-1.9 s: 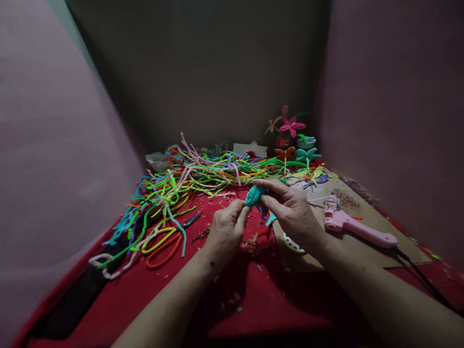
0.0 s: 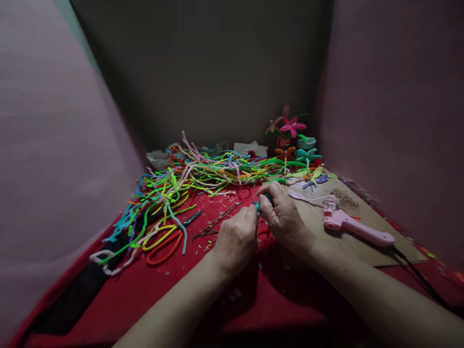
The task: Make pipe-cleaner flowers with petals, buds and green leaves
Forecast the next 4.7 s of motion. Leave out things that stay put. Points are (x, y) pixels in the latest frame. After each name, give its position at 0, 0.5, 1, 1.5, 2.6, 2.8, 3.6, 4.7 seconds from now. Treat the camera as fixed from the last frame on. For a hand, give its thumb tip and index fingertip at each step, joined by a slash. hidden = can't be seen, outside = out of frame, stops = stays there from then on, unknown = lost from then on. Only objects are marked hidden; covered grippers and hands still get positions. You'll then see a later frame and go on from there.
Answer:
teal pipe-cleaner petal bunch: (262, 203) (262, 203) (265, 201) (262, 205) (257, 194) (251, 190) (252, 192) (246, 189)
small spotted white tape dispenser: (292, 241) (292, 241) (292, 241) (292, 241) (292, 241) (297, 235) (269, 216) hidden
left hand: (253, 219)/(257, 217) (254, 215)/(257, 222) (250, 219)/(256, 220) (253, 218)/(257, 221) (249, 208)/(246, 220) (248, 204)/(246, 216) (251, 204)/(253, 216) (248, 200)/(254, 209)
right hand: (263, 197)/(258, 198) (261, 198)/(257, 197) (263, 199)/(258, 192) (268, 198)/(259, 193) (289, 246)/(273, 224) (291, 240)/(280, 214) (263, 220)/(262, 179) (260, 209)/(256, 215)

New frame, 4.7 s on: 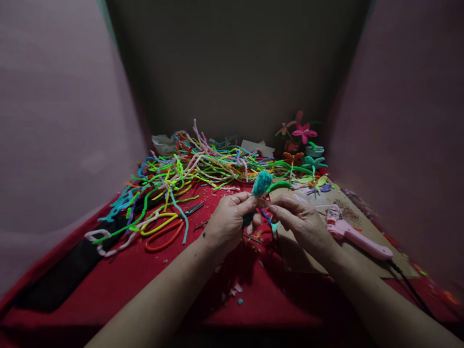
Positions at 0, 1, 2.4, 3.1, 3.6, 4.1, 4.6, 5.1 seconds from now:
teal pipe-cleaner petal bunch: (261, 186) (271, 192) (278, 196) (282, 193) (276, 196) (273, 198) (279, 194) (275, 196)
left hand: (263, 197)/(266, 207) (270, 204)/(265, 212) (271, 205)/(269, 213) (284, 217)/(277, 217) (269, 207)/(268, 208) (267, 199)/(258, 210) (251, 200)/(253, 200) (268, 207)/(269, 211)
right hand: (272, 208)/(266, 214) (271, 211)/(268, 221) (271, 213)/(261, 204) (274, 209)/(270, 207) (270, 212)/(265, 206) (269, 212)/(266, 210) (275, 208)/(274, 210) (271, 211)/(266, 208)

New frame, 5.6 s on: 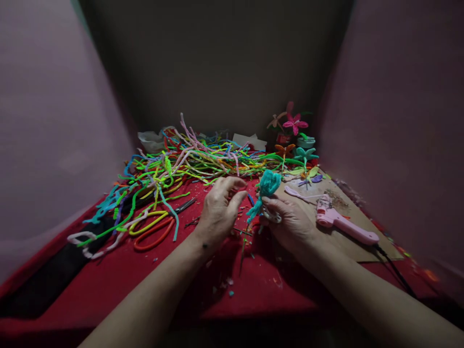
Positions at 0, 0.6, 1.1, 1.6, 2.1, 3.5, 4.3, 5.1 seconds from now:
teal pipe-cleaner petal bunch: (268, 185) (270, 186) (271, 184) (275, 187) (260, 180) (259, 184) (255, 182) (266, 187)
left hand: (247, 191)/(244, 195) (254, 207)/(258, 211) (267, 202)/(256, 218) (265, 205)/(262, 218) (254, 199)/(250, 212) (258, 201)/(256, 212) (256, 200)/(251, 211) (258, 207)/(255, 217)
right hand: (263, 200)/(261, 198) (262, 200)/(260, 199) (264, 201)/(262, 196) (267, 203)/(263, 199) (264, 201)/(258, 201) (263, 203)/(262, 183) (262, 204)/(261, 207) (262, 201)/(258, 199)

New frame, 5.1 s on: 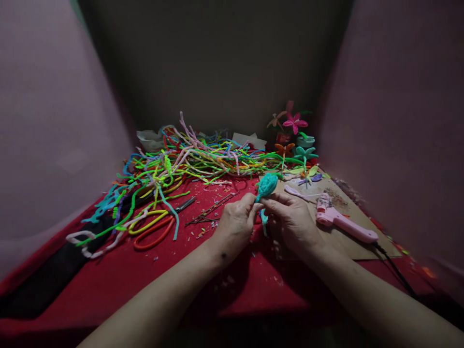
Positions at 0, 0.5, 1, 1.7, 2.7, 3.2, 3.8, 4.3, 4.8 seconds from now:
left hand: (258, 205)/(256, 216) (266, 198)/(260, 215) (263, 201)/(258, 215) (260, 208)/(262, 196) (263, 200)/(262, 204) (263, 208)/(259, 212) (262, 206)/(260, 220) (268, 210)/(265, 219) (268, 208)/(267, 220)

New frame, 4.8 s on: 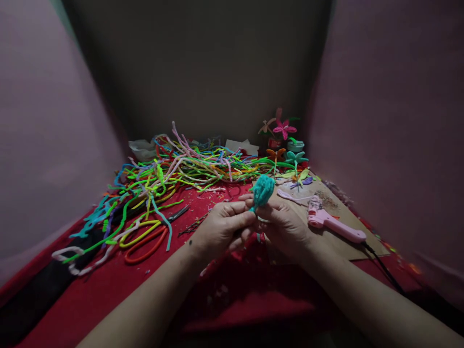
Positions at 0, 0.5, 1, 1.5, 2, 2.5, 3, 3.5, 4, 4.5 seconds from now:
teal pipe-cleaner petal bunch: (262, 191) (252, 187) (225, 198) (227, 211) (228, 220) (228, 217) (237, 206) (256, 180) (256, 182) (253, 183)
left hand: (258, 215)/(257, 226) (242, 198)/(238, 182) (233, 208)/(233, 190) (216, 218)/(234, 205) (221, 225)/(228, 220) (225, 234)/(233, 215) (224, 224)/(221, 184) (250, 210)/(245, 201) (244, 205)/(245, 211) (243, 203)/(245, 210)
right hand: (256, 210)/(245, 203) (251, 201)/(243, 196) (239, 204)/(225, 199) (244, 207)/(230, 204) (243, 215)/(235, 218) (242, 212)/(237, 213) (245, 209)/(235, 208) (249, 197)/(246, 195) (248, 196)/(246, 194) (246, 203)/(242, 200)

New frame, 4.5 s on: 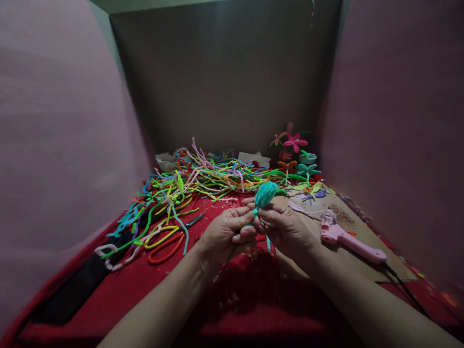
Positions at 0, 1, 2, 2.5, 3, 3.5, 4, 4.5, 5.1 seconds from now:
left hand: (255, 213)/(257, 220) (258, 215)/(262, 225) (257, 217)/(258, 224) (260, 222)/(262, 225) (260, 222)/(260, 229) (259, 223)/(264, 220) (255, 224)/(255, 230) (264, 223)/(255, 208) (259, 213)/(257, 224)
right hand: (258, 214)/(254, 211) (259, 207)/(260, 206) (263, 204)/(264, 205) (263, 203)/(265, 207) (262, 205)/(262, 213) (265, 202)/(266, 204) (265, 203)/(268, 205) (262, 205)/(264, 206) (259, 208)/(260, 211)

